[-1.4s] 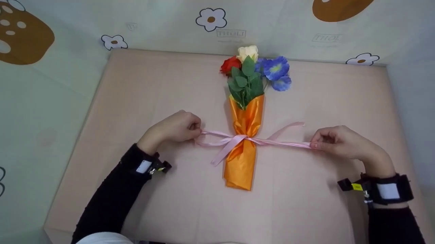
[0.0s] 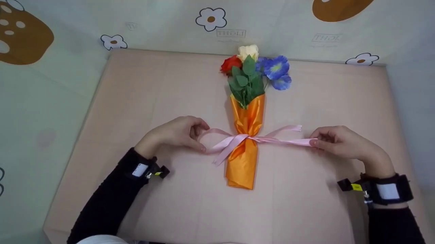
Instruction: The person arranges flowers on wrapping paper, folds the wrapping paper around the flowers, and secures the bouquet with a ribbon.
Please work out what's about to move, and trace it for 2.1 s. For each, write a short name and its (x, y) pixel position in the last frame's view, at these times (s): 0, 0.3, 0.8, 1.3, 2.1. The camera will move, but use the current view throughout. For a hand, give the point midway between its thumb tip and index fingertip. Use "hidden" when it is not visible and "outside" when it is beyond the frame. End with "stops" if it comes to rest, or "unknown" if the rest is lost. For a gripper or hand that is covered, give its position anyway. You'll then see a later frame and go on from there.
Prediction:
left hand: (206, 143) (209, 147) (196, 137) (192, 134) unknown
right hand: (309, 147) (308, 147) (309, 149) (312, 156) unknown

